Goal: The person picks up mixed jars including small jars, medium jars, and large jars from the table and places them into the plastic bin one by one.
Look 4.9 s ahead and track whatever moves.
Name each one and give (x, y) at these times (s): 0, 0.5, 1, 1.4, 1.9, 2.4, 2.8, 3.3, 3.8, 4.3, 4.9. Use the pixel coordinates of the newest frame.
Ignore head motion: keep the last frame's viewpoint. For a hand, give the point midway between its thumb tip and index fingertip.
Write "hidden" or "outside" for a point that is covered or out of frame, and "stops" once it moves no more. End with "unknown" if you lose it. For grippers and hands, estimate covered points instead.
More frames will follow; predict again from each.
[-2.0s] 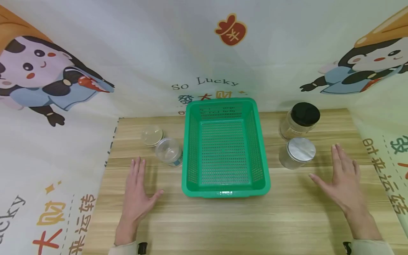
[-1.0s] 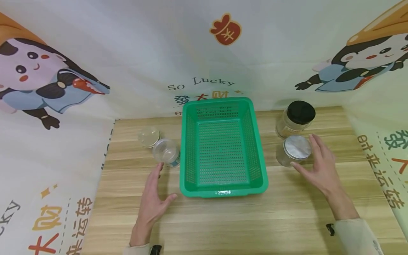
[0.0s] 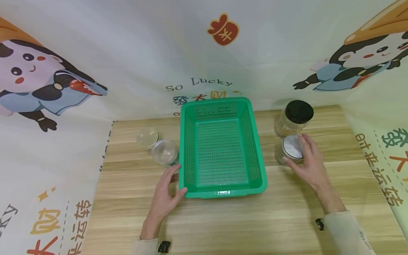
clear jar with silver lid: (291, 150) (291, 150) (291, 150) (292, 147) (289, 146) (287, 145) (287, 142) (283, 137) (277, 136) (267, 136) (258, 137)
right hand: (279, 146) (280, 146) (282, 144) (285, 140) (279, 142) (277, 140) (277, 139) (273, 134) (267, 134) (258, 134) (248, 135)

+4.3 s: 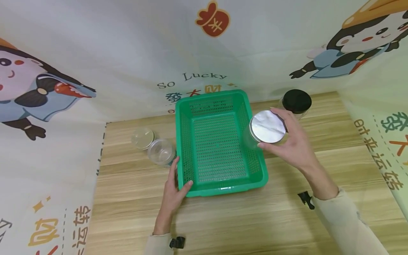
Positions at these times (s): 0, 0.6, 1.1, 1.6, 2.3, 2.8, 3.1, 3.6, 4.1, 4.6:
clear jar with silver lid: (265, 130) (255, 132) (245, 128) (238, 128) (228, 127) (221, 126) (221, 125) (218, 118) (215, 121) (209, 124)
right hand: (255, 129) (246, 130) (236, 126) (230, 125) (220, 123) (213, 122) (212, 121) (210, 114) (207, 117) (203, 122)

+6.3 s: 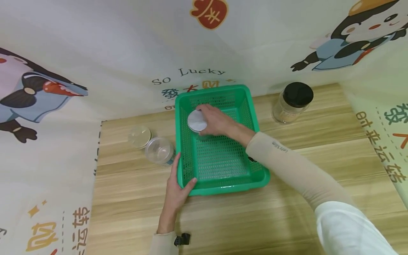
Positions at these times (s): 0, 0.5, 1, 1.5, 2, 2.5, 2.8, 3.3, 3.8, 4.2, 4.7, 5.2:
right hand: (194, 123) (193, 122) (196, 118) (200, 118) (205, 116) (209, 112) (214, 108) (227, 99) (242, 91) (255, 90) (269, 92) (274, 94)

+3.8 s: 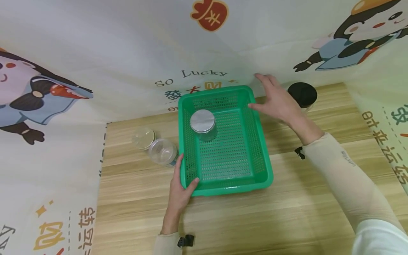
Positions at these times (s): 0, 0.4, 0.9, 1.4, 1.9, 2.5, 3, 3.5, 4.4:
right hand: (244, 92) (258, 90) (271, 92) (277, 94) (283, 94) (288, 92) (288, 94) unknown

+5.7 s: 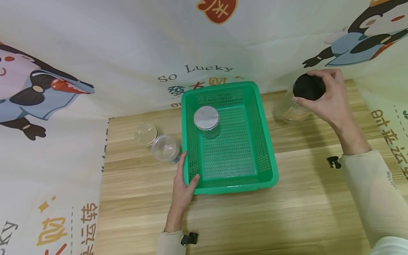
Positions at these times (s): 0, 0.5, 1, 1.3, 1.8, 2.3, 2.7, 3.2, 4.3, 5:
large clear jar with black lid: (302, 98) (305, 97) (301, 96) (296, 94) (287, 91) (275, 88) (263, 88) (250, 92) (240, 105) (237, 108)
right hand: (291, 89) (294, 84) (291, 84) (284, 83) (275, 81) (264, 80) (252, 80) (239, 84) (227, 97) (226, 103)

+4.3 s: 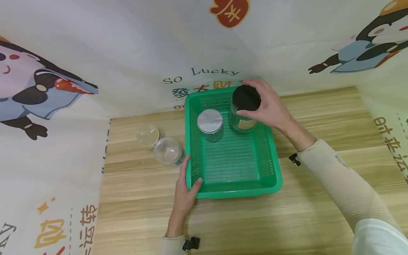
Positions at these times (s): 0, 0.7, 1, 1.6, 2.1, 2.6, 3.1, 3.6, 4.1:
large clear jar with black lid: (245, 108) (241, 112) (240, 113) stops
left hand: (191, 164) (191, 164) (192, 164) (191, 164) (191, 164) (192, 164) (188, 166) (184, 167) (178, 169)
right hand: (232, 100) (231, 106) (228, 108) (226, 111) (227, 112) (226, 112) (234, 111) (241, 114) (249, 120)

